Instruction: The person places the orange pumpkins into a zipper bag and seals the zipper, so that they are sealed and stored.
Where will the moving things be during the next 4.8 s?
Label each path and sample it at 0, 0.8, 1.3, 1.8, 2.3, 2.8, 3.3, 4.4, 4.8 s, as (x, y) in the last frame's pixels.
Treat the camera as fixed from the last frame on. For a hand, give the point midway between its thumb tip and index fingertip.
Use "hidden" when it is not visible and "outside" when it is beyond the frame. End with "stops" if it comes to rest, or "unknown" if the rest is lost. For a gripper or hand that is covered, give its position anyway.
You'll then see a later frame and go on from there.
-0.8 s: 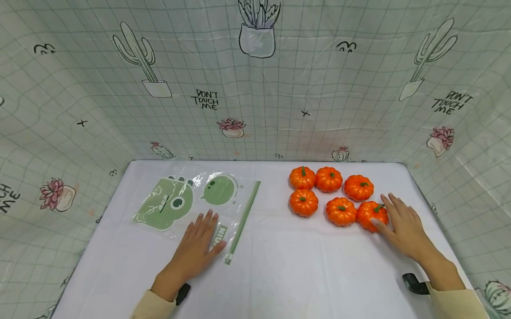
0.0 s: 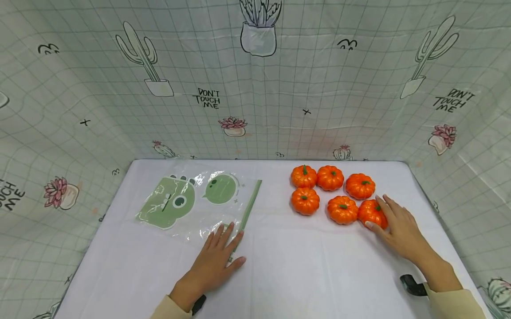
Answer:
left hand: (246, 243) (246, 245) (239, 239) (235, 235) (232, 235) (229, 233) (227, 233) (224, 233) (229, 233)

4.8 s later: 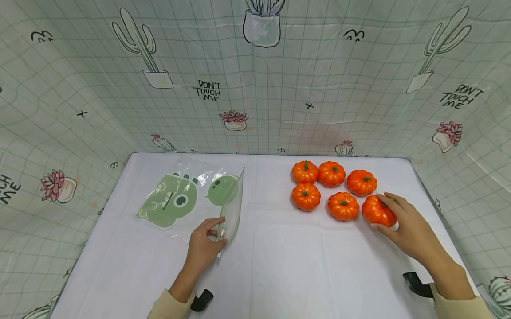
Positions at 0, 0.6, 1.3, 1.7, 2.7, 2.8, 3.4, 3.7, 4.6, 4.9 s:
small orange pumpkin: (378, 211) (372, 212) (363, 218) (363, 219) (347, 224) (347, 224) (341, 227) (337, 228) (295, 223) (281, 223)
right hand: (375, 212) (367, 214) (359, 219) (359, 221) (344, 225) (343, 225) (338, 228) (334, 228) (293, 225) (280, 225)

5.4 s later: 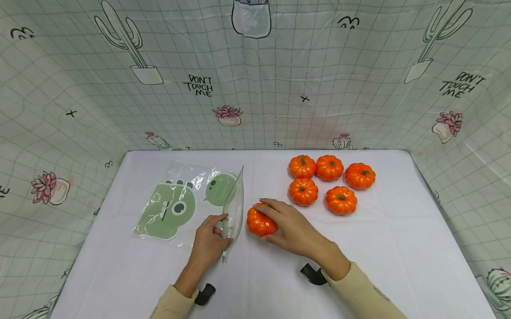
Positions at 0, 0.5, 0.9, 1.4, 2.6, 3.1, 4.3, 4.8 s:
clear zipper bag with green dinosaur print: (196, 206) (197, 206) (193, 208) (192, 208) (190, 209) (188, 209) stops
small orange pumpkin: (262, 221) (245, 219) (243, 218) (242, 218) (241, 215) (239, 211) (228, 206) (222, 206)
right hand: (260, 222) (245, 221) (241, 220) (241, 219) (246, 213) (243, 209) (237, 208) (232, 207)

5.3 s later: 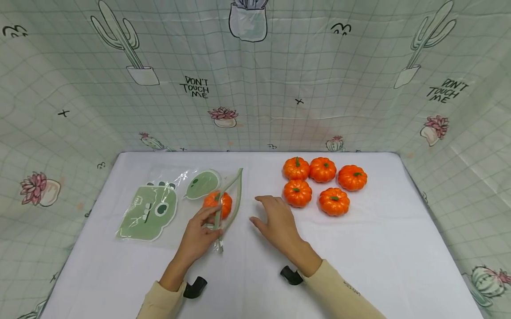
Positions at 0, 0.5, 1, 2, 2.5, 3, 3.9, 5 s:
right hand: (256, 208) (303, 204) (339, 201) (350, 206) (346, 206) (342, 205) (337, 202) (330, 200)

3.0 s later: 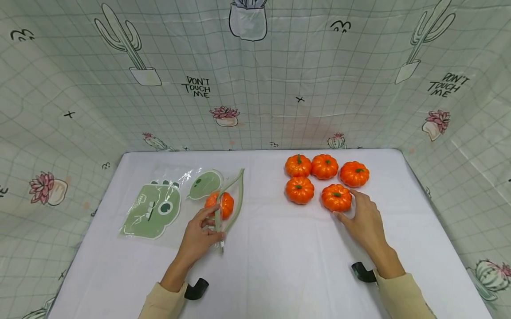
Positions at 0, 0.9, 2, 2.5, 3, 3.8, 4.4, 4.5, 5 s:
small orange pumpkin: (336, 198) (332, 196) (329, 198) (323, 196) (293, 204) (261, 205) (248, 203) (247, 202) (242, 200)
right hand: (344, 201) (339, 198) (332, 196) (326, 197) (296, 204) (264, 205) (251, 201) (250, 201) (245, 199)

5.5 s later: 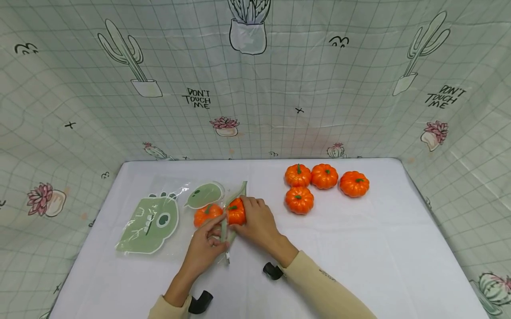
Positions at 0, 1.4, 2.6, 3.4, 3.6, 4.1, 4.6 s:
small orange pumpkin: (236, 212) (227, 210) (221, 208) stops
right hand: (239, 210) (235, 211) (230, 209) (244, 206) (265, 198) (304, 195) (305, 202)

